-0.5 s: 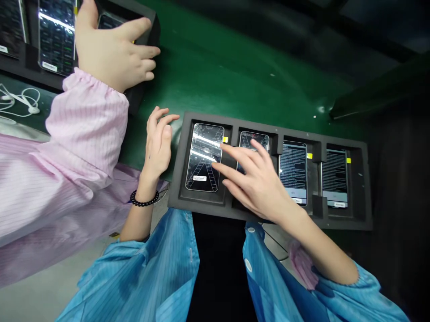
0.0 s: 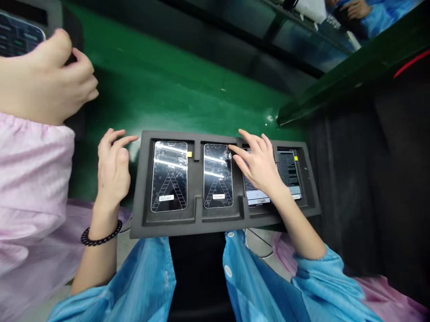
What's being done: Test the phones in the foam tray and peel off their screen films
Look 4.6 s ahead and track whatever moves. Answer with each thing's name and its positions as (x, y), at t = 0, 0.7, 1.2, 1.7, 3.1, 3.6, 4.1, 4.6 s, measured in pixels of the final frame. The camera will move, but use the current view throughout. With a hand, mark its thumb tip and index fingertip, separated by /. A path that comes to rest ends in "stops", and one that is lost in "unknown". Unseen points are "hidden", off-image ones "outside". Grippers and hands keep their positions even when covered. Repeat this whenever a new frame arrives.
left hand: (123, 150)/(137, 139) (125, 152)/(142, 138) (126, 153)/(142, 139) (126, 151)/(142, 139) (128, 152)/(143, 140) (135, 126)/(145, 116) (145, 73)/(154, 82) (151, 80)/(159, 88)
right hand: (235, 155)/(229, 148) (224, 180)/(217, 175) (217, 205)/(209, 198) (220, 181)/(211, 174) (231, 199)/(222, 191) (248, 203)/(235, 199) (187, 153)/(186, 145) (175, 177)/(174, 169)

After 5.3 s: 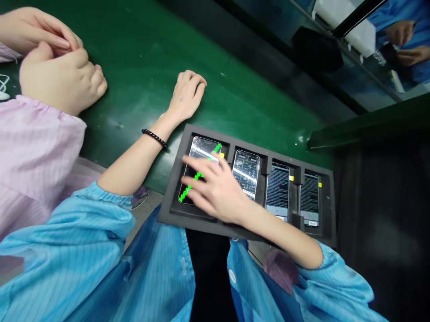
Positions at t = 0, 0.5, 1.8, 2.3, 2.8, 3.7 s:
right hand: (189, 191)/(185, 181) (195, 159)/(194, 147) (314, 217)/(303, 202) (373, 302)/(350, 270) unknown

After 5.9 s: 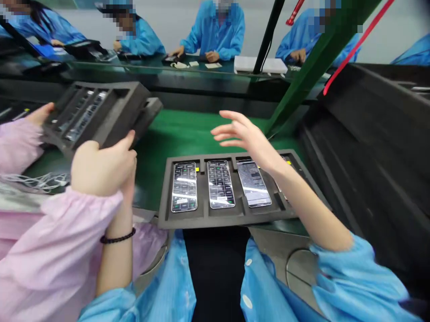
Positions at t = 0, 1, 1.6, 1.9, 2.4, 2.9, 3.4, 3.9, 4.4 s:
black foam tray with phones: (94, 115) (119, 148) stops
black foam tray with phones: (142, 119) (144, 155) stops
left hand: (116, 165)/(130, 148) (181, 176)/(183, 163) (164, 204)/(176, 190) (169, 227)/(178, 209) (166, 237)/(172, 212) (168, 239)/(173, 214) (168, 237)/(170, 213) (171, 236)/(174, 213) (166, 196)/(173, 181)
right hand: (226, 123)/(216, 119) (238, 171)/(234, 161) (237, 192)/(231, 192) (223, 208)/(218, 204) (224, 209)/(218, 198) (222, 214)/(214, 199) (224, 210)/(218, 191) (223, 211)/(215, 199) (228, 201)/(221, 195)

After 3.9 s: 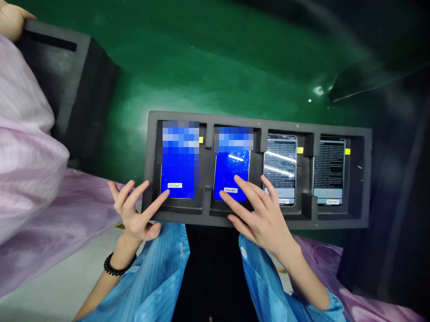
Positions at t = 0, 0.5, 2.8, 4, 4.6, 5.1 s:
smartphone with white label: (232, 166) (232, 166) (245, 193) (253, 210) (234, 187) (226, 185)
clear screen film: hidden hidden (255, 204) (268, 234) (239, 191) (231, 190)
left hand: (160, 227)/(166, 195) (142, 202)/(158, 164) (234, 181)/(268, 190) (244, 204)/(270, 212) (218, 173)/(255, 178) (209, 173)/(238, 166)
right hand: (231, 210)/(223, 193) (242, 206)/(233, 192) (305, 205)/(277, 195) (293, 283)/(287, 291) (295, 260)/(289, 211) (280, 258)/(292, 211)

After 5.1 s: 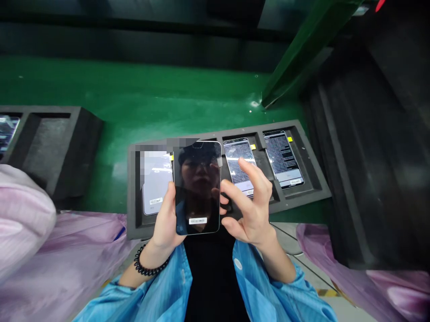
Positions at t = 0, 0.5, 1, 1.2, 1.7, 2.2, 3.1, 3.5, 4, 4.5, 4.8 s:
smartphone with white label: (198, 187) (206, 188) (207, 199) (203, 185) (211, 200) (218, 206) (203, 188) (201, 188) (202, 186) (206, 193) (208, 196)
clear screen film: (198, 187) (206, 188) (207, 199) (203, 185) (211, 200) (218, 206) (203, 188) (201, 188) (202, 186) (207, 191) (206, 195)
left hand: (176, 177)/(199, 167) (187, 177)/(214, 170) (189, 181)/(223, 189) (182, 177)/(203, 172) (195, 182)/(230, 199) (199, 183)/(231, 196) (184, 180)/(196, 169) (183, 176)/(215, 178) (182, 177)/(205, 175) (185, 189)/(210, 196) (184, 190)/(212, 199)
right hand: (224, 218)/(215, 177) (221, 223)/(214, 184) (237, 190)/(240, 155) (220, 206)/(235, 158) (234, 185)/(219, 163) (238, 188)/(213, 173) (219, 217)/(203, 187) (233, 204)/(226, 167) (212, 243)/(197, 218) (230, 181)/(231, 202) (231, 211)/(230, 223)

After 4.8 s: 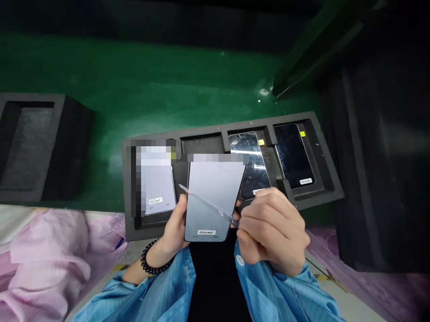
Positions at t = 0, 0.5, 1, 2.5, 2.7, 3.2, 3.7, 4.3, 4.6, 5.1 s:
smartphone with white label: (212, 199) (211, 198) (218, 203) (216, 227) (215, 223) (211, 214) (213, 221) (212, 216) (213, 212) (215, 206)
clear screen film: (211, 202) (210, 208) (221, 214) (135, 226) (136, 244) (138, 230) (142, 208) (143, 206) (141, 209) (207, 223)
left hand: (185, 194)/(216, 202) (176, 193)/(199, 194) (194, 195)/(225, 196) (192, 202)/(242, 214) (188, 203)/(229, 203) (180, 204)/(207, 198) (191, 197)/(233, 203) (188, 194)/(231, 199) (190, 192)/(229, 193) (190, 186)/(226, 187)
right hand: (241, 225)/(238, 236) (242, 231)/(237, 237) (221, 181)/(226, 196) (224, 206)/(201, 170) (221, 230)/(198, 179) (220, 239)/(196, 173) (229, 212)/(202, 161) (226, 209)/(200, 161) (220, 215)/(199, 163) (249, 197)/(234, 152)

